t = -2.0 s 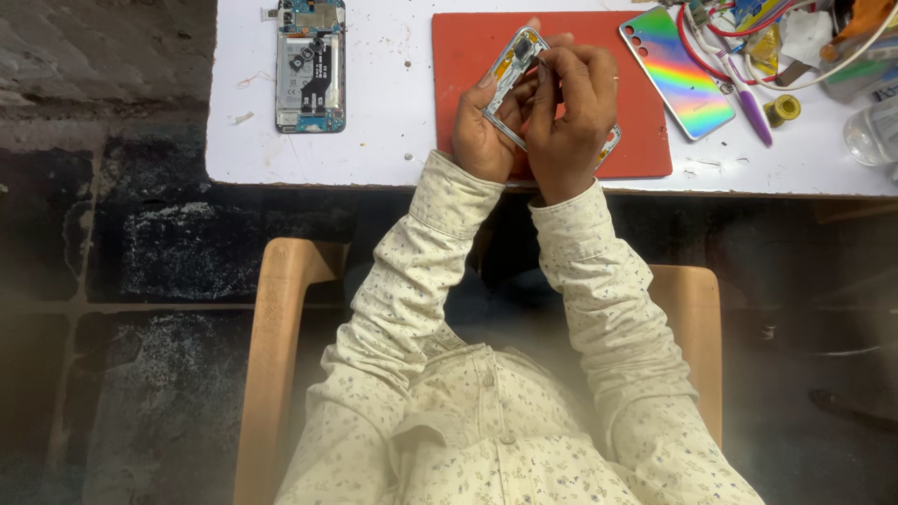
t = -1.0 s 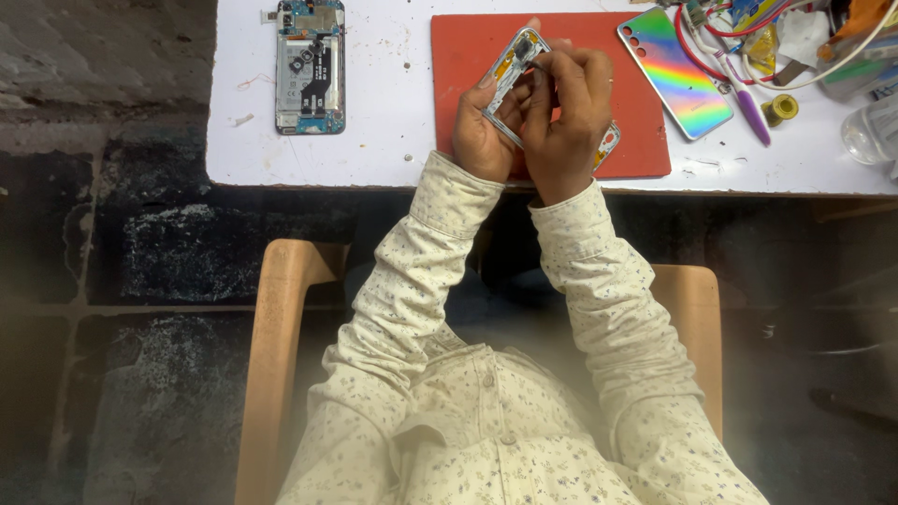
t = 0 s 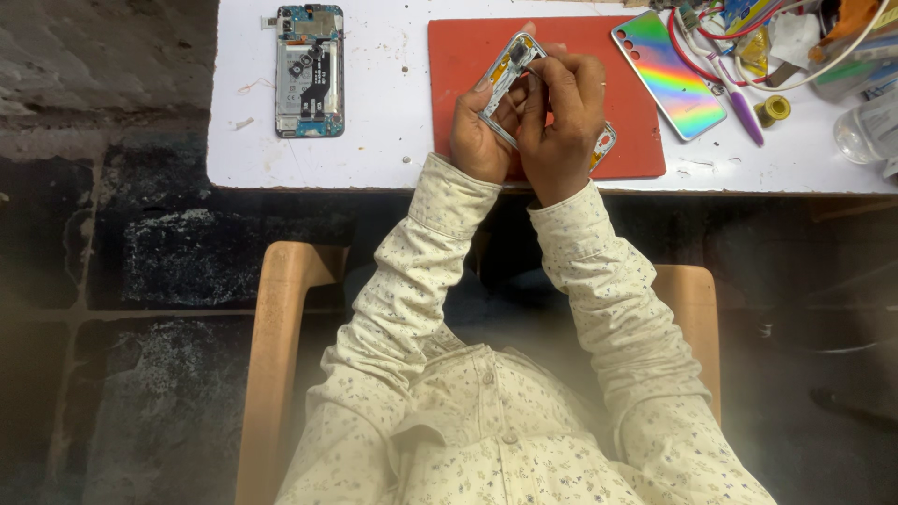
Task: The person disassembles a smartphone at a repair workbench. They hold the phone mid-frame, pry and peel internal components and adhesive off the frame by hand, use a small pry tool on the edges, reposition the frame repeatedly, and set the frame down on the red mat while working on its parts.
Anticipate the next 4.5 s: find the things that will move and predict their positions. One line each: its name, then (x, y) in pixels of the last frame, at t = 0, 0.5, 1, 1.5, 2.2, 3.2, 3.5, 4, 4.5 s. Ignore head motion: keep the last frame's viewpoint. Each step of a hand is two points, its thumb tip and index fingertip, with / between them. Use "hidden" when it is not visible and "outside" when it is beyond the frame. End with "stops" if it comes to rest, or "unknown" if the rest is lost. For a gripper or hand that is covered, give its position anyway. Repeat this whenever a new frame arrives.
left hand: (482, 81)/(529, 35) (487, 85)/(530, 31) (489, 82)/(532, 32) (488, 85)/(533, 33) (486, 85)/(531, 32) (488, 81)/(532, 27) (489, 83)/(530, 33) (488, 85)/(532, 30) (484, 78)/(510, 16)
right hand: (537, 76)/(535, 64) (536, 77)/(536, 62) (538, 78)/(539, 67) (537, 83)/(535, 70) (528, 84)/(531, 73) (542, 77)/(540, 64) (528, 85)/(529, 71) (538, 84)/(538, 69) (549, 84)/(554, 63)

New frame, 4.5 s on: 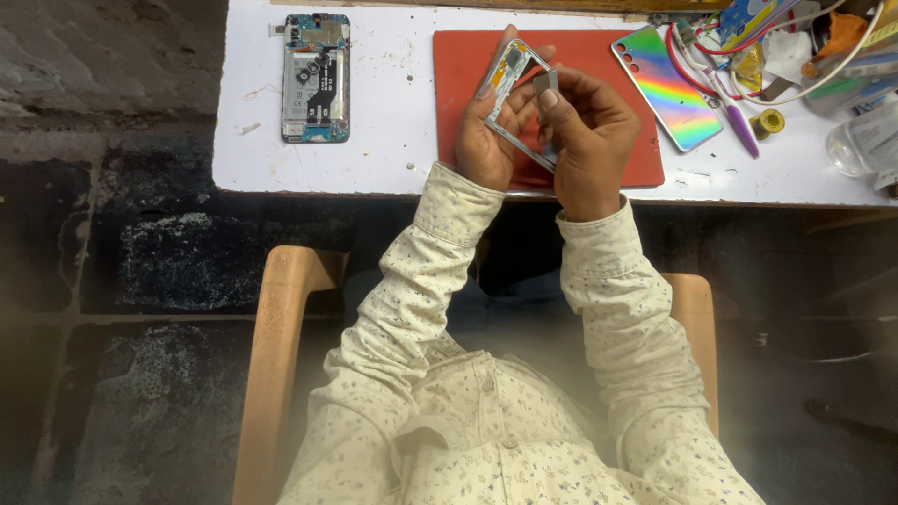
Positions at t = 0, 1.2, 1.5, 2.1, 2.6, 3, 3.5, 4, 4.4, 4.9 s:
silver phone mid-frame: (549, 118) (546, 118) (546, 119) (548, 120) (541, 126) (545, 138) (550, 148) stops
small flat metal pry blade: (546, 84) (523, 85) (528, 80) (528, 79) (516, 92) (514, 104) (523, 111) (516, 129) (530, 112) (532, 97)
left hand: (486, 88)/(512, 28) (472, 83)/(523, 43) (473, 84)/(524, 44) (474, 78)/(524, 39) (469, 85)/(517, 46) (468, 101)/(520, 60) (475, 112)/(527, 74) (474, 119)/(529, 78) (473, 117)/(527, 81) (479, 123)/(525, 85)
right hand: (549, 95)/(555, 74) (528, 86)/(530, 78) (534, 85)/(534, 75) (536, 85)/(537, 74) (521, 96)/(525, 84) (522, 107)/(524, 94) (532, 118)/(535, 107) (524, 127)/(527, 120) (537, 116)/(541, 104) (539, 102)/(541, 86)

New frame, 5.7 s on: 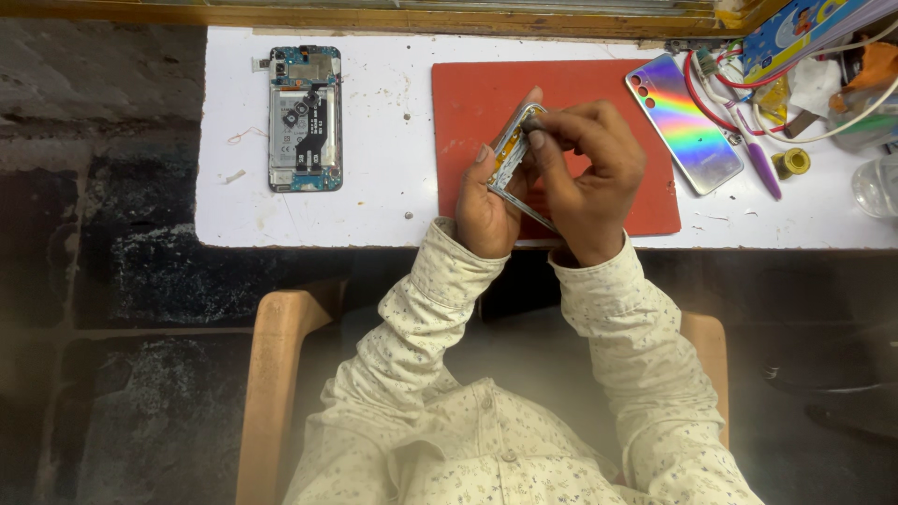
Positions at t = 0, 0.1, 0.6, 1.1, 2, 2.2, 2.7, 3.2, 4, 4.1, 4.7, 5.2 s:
silver phone mid-frame: (556, 182) (557, 182) (549, 168) (543, 160) (543, 166) (544, 165) stops
small flat metal pry blade: (533, 123) (536, 115) (600, 101) (603, 117) (594, 124) (594, 122) (595, 123) (597, 123) (593, 128) stops
left hand: (483, 144)/(535, 103) (485, 143)/(537, 99) (469, 135)/(517, 88) (473, 120)/(493, 98) (489, 92)/(490, 124) (467, 86)/(491, 117) (481, 106)/(483, 134) (489, 90)/(497, 119) (490, 90)/(491, 120) (490, 87)/(492, 121) (485, 98)/(497, 102) (489, 82)/(495, 114)
right hand: (536, 132)/(538, 116) (539, 125)/(543, 112) (602, 101)/(604, 108) (600, 120)/(603, 119) (592, 126)/(596, 125) (591, 124)/(598, 123) (594, 126)/(598, 125) (596, 126)/(601, 127) (593, 129)/(596, 129) (595, 130)/(596, 130) (594, 127)/(599, 128) (595, 135)/(597, 132)

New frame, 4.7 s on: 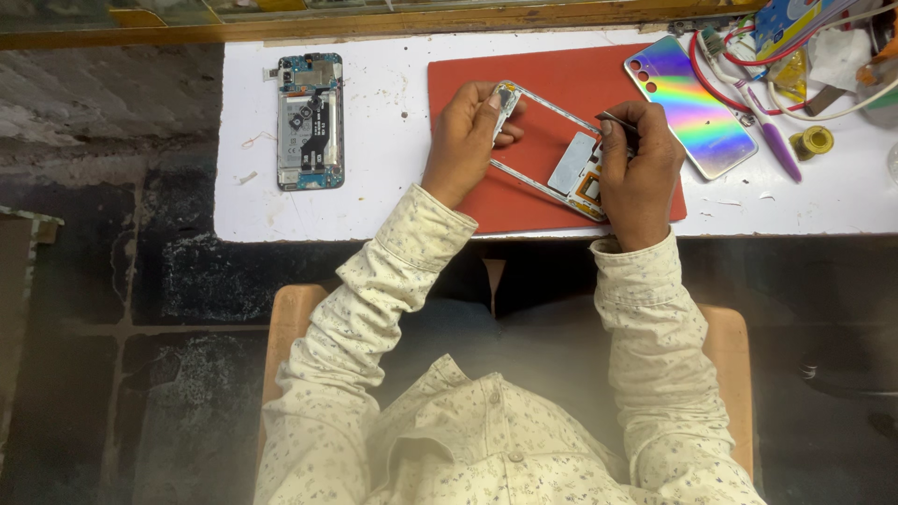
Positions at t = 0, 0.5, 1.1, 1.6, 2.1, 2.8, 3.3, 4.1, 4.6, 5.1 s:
silver phone mid-frame: (556, 153) (554, 152) (555, 152) (554, 158) (555, 155) (553, 157) (554, 157) (555, 152) (587, 115) (577, 105)
small flat metal pry blade: (608, 116) (605, 123) (605, 119) (604, 121) (605, 119) (603, 120) (604, 120) (606, 118) (688, 107) (680, 107)
left hand: (495, 95)/(508, 98) (497, 78)/(505, 110) (495, 93)/(517, 75) (497, 85)/(510, 98) (506, 95)/(519, 91) (475, 68)/(511, 100) (510, 92)/(512, 103) (489, 95)/(508, 89) (510, 113)/(516, 100) (501, 125)/(497, 142)
right hand: (606, 118)/(611, 118) (607, 126)/(609, 123) (603, 121)/(609, 121) (604, 126)/(607, 125) (602, 122)/(608, 122) (602, 124)/(605, 123) (602, 123)/(608, 124) (603, 121)/(609, 119) (701, 106)/(702, 104) (686, 113)/(689, 112)

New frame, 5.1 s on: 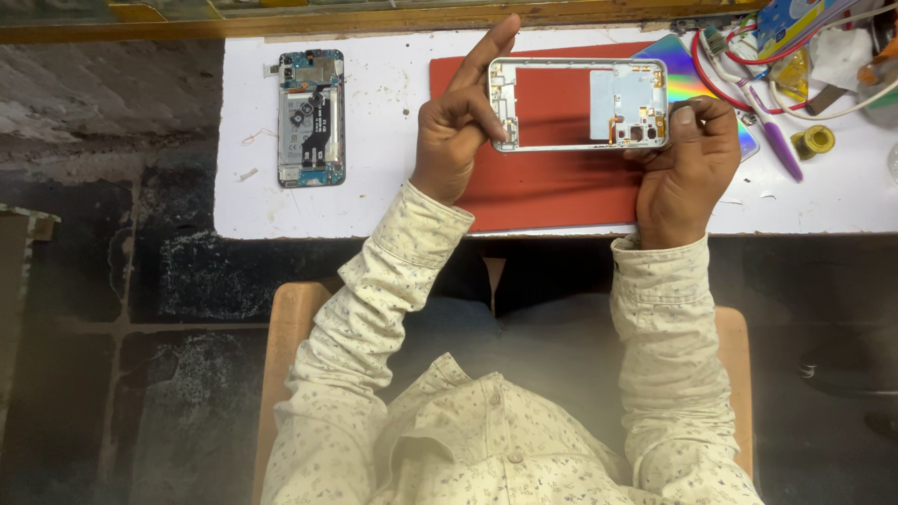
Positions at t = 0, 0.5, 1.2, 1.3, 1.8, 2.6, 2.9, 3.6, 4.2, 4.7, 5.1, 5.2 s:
small flat metal pry blade: (681, 107) (674, 111) (675, 112) (671, 110) (668, 112) stops
left hand: (502, 123)/(499, 141) (490, 110)/(499, 75) (494, 109)/(502, 70) (485, 116)/(504, 61) (498, 108)/(495, 39) (485, 98)/(489, 28) (482, 96)/(493, 35) (473, 85)/(486, 34) (471, 82)/(488, 35) (475, 85)/(490, 30) (476, 92)/(489, 34) (476, 95)/(490, 34)
right hand: (687, 112)/(690, 111) (669, 114)/(687, 114) (668, 114)/(686, 114) (667, 111)/(680, 116) (663, 115)/(680, 116) (655, 115)/(671, 115) stops

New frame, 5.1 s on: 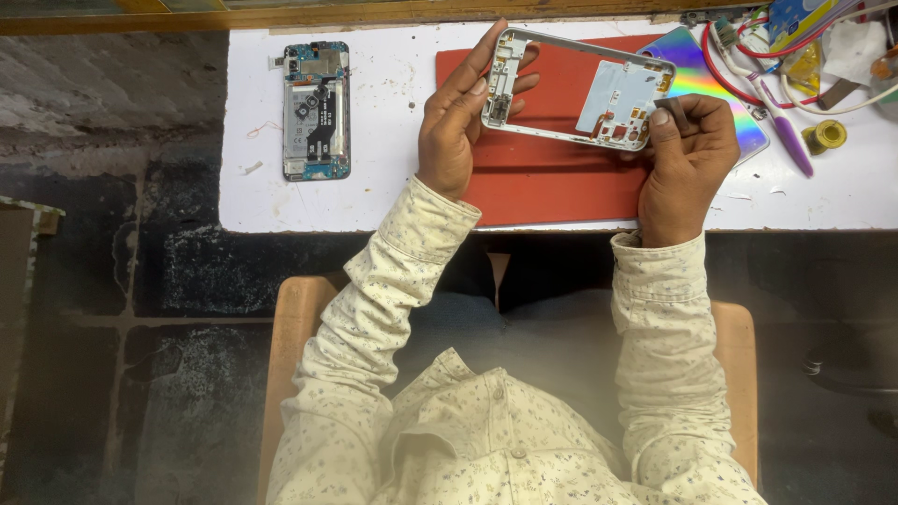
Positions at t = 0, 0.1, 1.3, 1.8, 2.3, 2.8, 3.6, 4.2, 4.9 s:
silver phone mid-frame: (577, 90) (576, 90) (527, 101) (520, 101) (528, 95) (556, 95) (544, 98) (556, 90) (563, 82)
small flat metal pry blade: (668, 108) (669, 108) (618, 126) (636, 112) (639, 111) (641, 114) (636, 114) (644, 114) (650, 111)
left hand: (481, 86)/(495, 27) (481, 89)/(495, 27) (432, 78)/(454, 15) (432, 79)/(449, 20) (464, 95)/(457, 11) (487, 107)/(496, 67) (477, 100)/(471, 23) (454, 89)/(457, 18) (551, 361)/(518, 329)
right hand: (661, 109)/(671, 111) (662, 109)/(673, 110) (609, 134)/(613, 131) (629, 118)/(632, 113) (629, 115)/(632, 113) (636, 115)/(642, 106) (631, 116)/(630, 114) (636, 117)/(642, 108) (644, 117)/(653, 107)

